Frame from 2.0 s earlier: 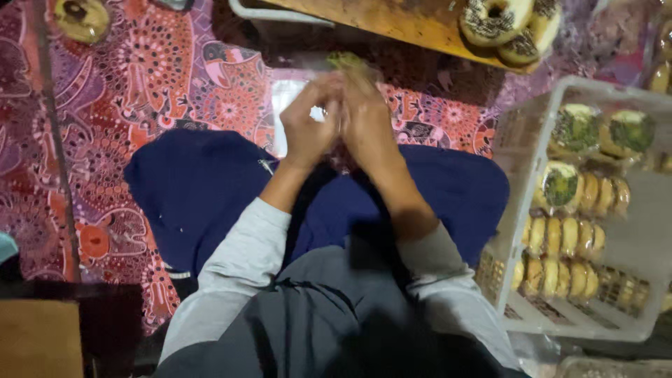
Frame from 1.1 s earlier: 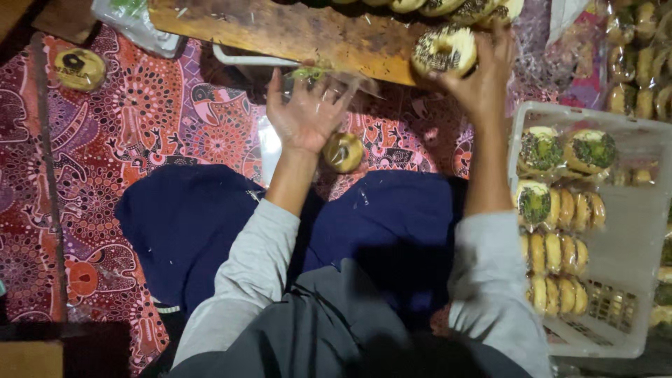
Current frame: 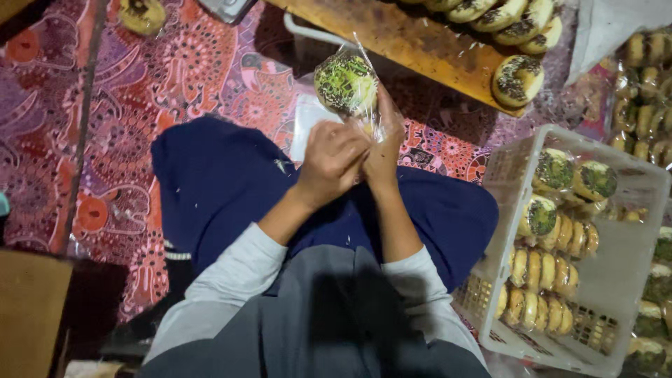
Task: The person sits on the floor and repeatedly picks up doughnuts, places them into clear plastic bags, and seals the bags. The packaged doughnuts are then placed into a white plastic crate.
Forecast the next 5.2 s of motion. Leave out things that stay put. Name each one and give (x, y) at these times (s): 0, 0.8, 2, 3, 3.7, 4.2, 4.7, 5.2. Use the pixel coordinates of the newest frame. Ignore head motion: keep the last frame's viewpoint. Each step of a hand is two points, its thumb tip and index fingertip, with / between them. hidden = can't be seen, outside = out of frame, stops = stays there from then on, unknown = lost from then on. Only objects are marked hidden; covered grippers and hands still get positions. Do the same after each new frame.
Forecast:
chocolate sprinkle doughnut: (345, 85) (222, 215) (235, 188) (379, 135) (391, 133) stops
chocolate sprinkle doughnut: hidden hidden hidden hidden hidden hidden outside (269, 17)
clear plastic bag with green logo: (348, 90) (232, 202) (239, 184) (376, 136) (383, 134) (389, 133) stops
clear plastic bag with green logo: hidden hidden (303, 139) (332, 121) (320, 104) (284, 20) outside outside
left hand: (365, 156)/(367, 140) (208, 183)/(210, 176) (192, 182)/(201, 186) (323, 114)/(327, 102) (303, 75)/(296, 58) (273, 26)/(264, 5) outside (219, 6)/outside
right hand: (349, 121)/(372, 87) (217, 192)/(211, 180) (253, 156)/(250, 163) (391, 119)/(403, 110) (336, 91)/(338, 75) (293, 75)/(287, 36) outside (272, 44)/outside

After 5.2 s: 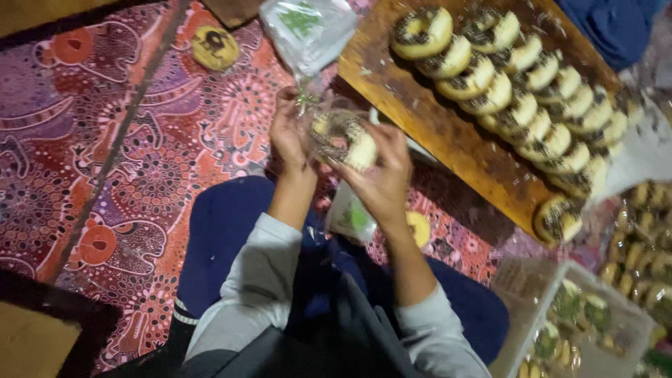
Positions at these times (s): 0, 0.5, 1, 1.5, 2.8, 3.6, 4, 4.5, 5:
chocolate sprinkle doughnut: (343, 142) (361, 154) (352, 217) (258, 315) (268, 310) (260, 267) (321, 251) (416, 243) (420, 247)
clear plastic bag with green logo: (320, 116) (358, 153) (357, 228) (258, 315) (267, 312) (258, 272) (319, 253) (415, 242) (420, 247)
clear plastic bag with green logo: hidden hidden hidden (355, 221) (355, 221) (355, 221) (355, 221) (355, 212) (370, 240)
left hand: (285, 101)/(288, 90) (372, 183)/(322, 151) (364, 283)/(362, 256) (237, 281)/(243, 272) (251, 308)/(259, 292) (225, 299)/(223, 308) (300, 271)/(297, 276) (347, 202)/(353, 193) (374, 222)/(371, 190)
right hand: (337, 167)/(366, 123) (349, 168)/(387, 130) (350, 229)/(371, 183) (266, 308)/(266, 299) (314, 276)/(314, 247) (301, 264)/(309, 274) (337, 238)/(344, 226) (434, 233)/(459, 225) (382, 223)/(382, 214)

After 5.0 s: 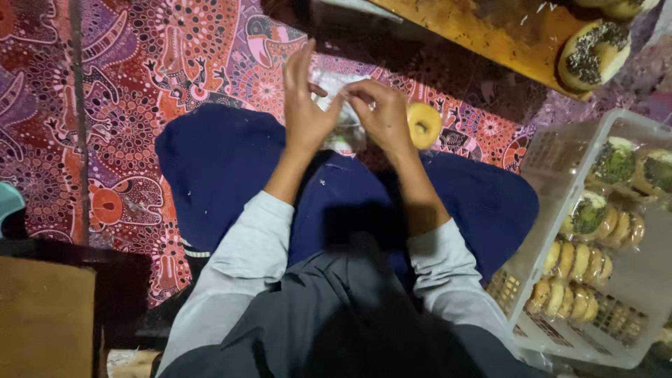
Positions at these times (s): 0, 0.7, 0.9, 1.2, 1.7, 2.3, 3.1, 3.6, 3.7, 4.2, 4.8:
chocolate sprinkle doughnut: hidden hidden hidden outside outside (300, 5) (235, 192) (208, 214) (206, 223) (210, 215) (243, 210)
clear plastic bag with green logo: (340, 118) (310, 53) (288, 18) outside outside (293, 7) (249, 174) (222, 186) (220, 197) (225, 194) (248, 192)
left hand: (334, 90)/(314, 48) (285, 63)/(262, 16) outside outside outside (327, 74)/(266, 47) (233, 202)/(221, 191) (188, 190)/(191, 176) (193, 192)/(193, 177) (182, 200)/(189, 186) (204, 180)/(220, 176)
right hand: (351, 95)/(350, 84) (308, 105)/(309, 61) (322, 7)/(334, 15) outside (286, 33)/outside (305, 42)/outside (243, 184)/(253, 174) (222, 200)/(213, 190) (211, 209)/(190, 201) (305, 134)/(302, 114) (264, 163)/(248, 165)

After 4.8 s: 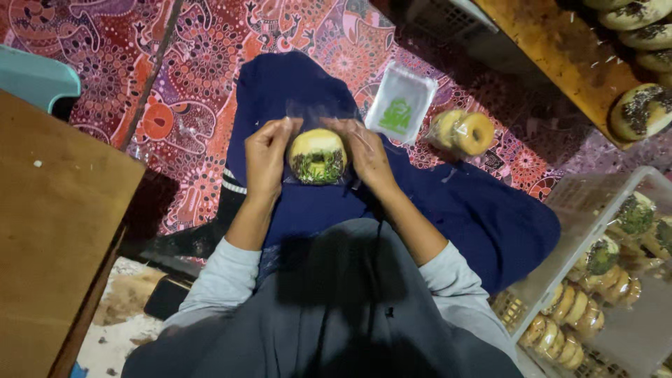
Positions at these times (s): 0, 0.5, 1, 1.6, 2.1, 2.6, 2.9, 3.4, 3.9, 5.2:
chocolate sprinkle doughnut: (456, 128) (456, 128) (456, 128) (456, 128) (456, 128) (456, 128) (456, 128) (472, 139) (423, 128) (508, 165)
chocolate sprinkle doughnut: (474, 134) (474, 134) (474, 134) (477, 141) (481, 147) (540, 158) (572, 206) (646, 299) (636, 282) (636, 282)
chocolate sprinkle doughnut: (317, 156) (313, 132) (418, 133) (476, 129) (497, 133) (563, 146) hidden hidden hidden hidden
bagged doughnut: (443, 129) (443, 129) (443, 129) hidden hidden hidden hidden hidden hidden (567, 181)
clear plastic bag with green logo: (455, 128) (455, 128) (455, 128) (455, 128) (455, 128) (455, 128) (455, 128) (471, 139) (422, 128) (507, 165)
clear plastic bag with green logo: (474, 134) (474, 134) (474, 134) (477, 141) (481, 147) (540, 158) (575, 207) (646, 299) (636, 282) (636, 282)
clear plastic bag with green logo: (317, 147) (313, 133) (417, 134) (474, 130) (497, 133) (568, 145) hidden hidden hidden hidden
left hand: (287, 120)/(298, 123) (285, 141)/(283, 155) (401, 145)/(394, 148) (480, 123)/(474, 123) (502, 141)/(499, 118) (553, 174)/(558, 116) (554, 247)/(607, 251) (500, 151)/(507, 128) (429, 129)/(409, 123) (536, 188)/(543, 148)
right hand: (349, 121)/(327, 122) (343, 131)/(350, 141) (434, 126)/(425, 127) (515, 133)/(507, 132) (506, 145)/(544, 122) (564, 197)/(583, 185) (598, 220)/(583, 196) (671, 324)/(654, 319) (498, 142)/(498, 138) (561, 187)/(555, 166)

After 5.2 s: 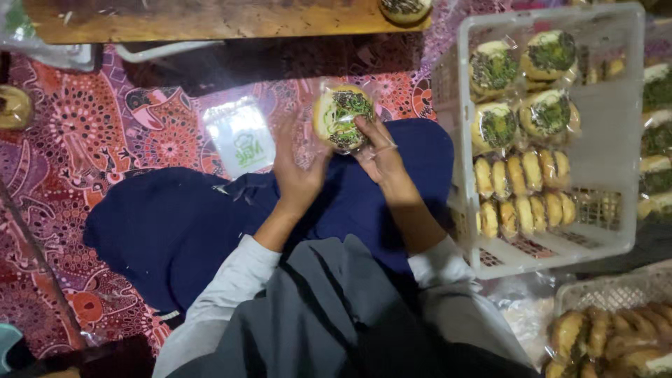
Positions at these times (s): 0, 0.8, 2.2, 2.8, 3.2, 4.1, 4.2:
chocolate sprinkle doughnut: (334, 120) (609, 24) hidden hidden hidden hidden hidden
chocolate sprinkle doughnut: hidden hidden hidden hidden outside (86, 68) (92, 82)
bagged doughnut: (348, 117) (627, 30) (542, 44) stops
clear plastic bag with green logo: (334, 120) (609, 24) hidden hidden hidden hidden hidden
clear plastic bag with green logo: (239, 136) (239, 136) (230, 126) (210, 144) (177, 101) (115, 77) (125, 82)
left hand: (327, 145)/(303, 111) (280, 145)/(273, 139) (230, 130)/(222, 113) (159, 127)/(150, 118) (128, 98)/(113, 82) (49, 91)/(61, 67) (53, 97)/(65, 63)
right hand: (358, 119)/(350, 99) (639, 41)/(627, 43) (236, 110)/(239, 92) (195, 129)/(176, 111) (172, 136)/(147, 119) (144, 95)/(125, 38) (136, 110)/(106, 49)

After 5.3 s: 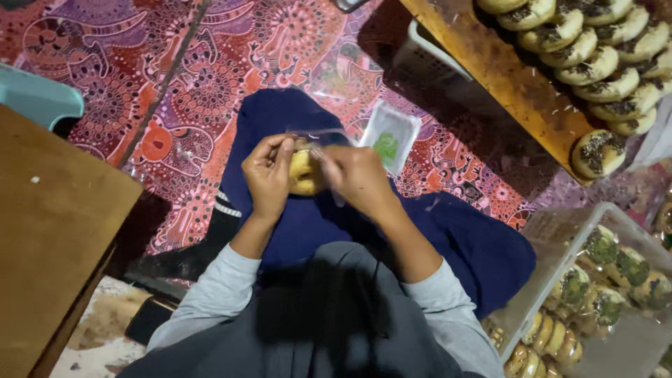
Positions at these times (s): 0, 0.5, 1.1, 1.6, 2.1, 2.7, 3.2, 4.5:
chocolate sprinkle doughnut: (304, 171) (307, 169) (305, 166) (302, 140) (402, 136) (449, 152) (449, 152) hidden
clear plastic bag with green logo: (309, 162) (306, 166) (308, 158) (302, 140) (399, 137) (449, 152) (449, 152) hidden
clear plastic bag with green logo: (334, 76) (334, 76) (334, 76) (334, 76) (344, 75) (366, 78) (385, 100) (403, 131)
left hand: (292, 143)/(296, 139) (295, 154)/(298, 145) (265, 134)/(283, 133) (268, 146)/(268, 157) (344, 78)/(332, 59) (352, 57)/(355, 52) (395, 86)/(391, 54) (410, 101)/(415, 93)
right hand: (323, 155)/(322, 150) (326, 138)/(323, 114) (327, 150)/(317, 139) (330, 138)/(335, 149) (418, 134)/(414, 128) (395, 89)/(417, 58) (411, 90)/(410, 81) (428, 119)/(430, 97)

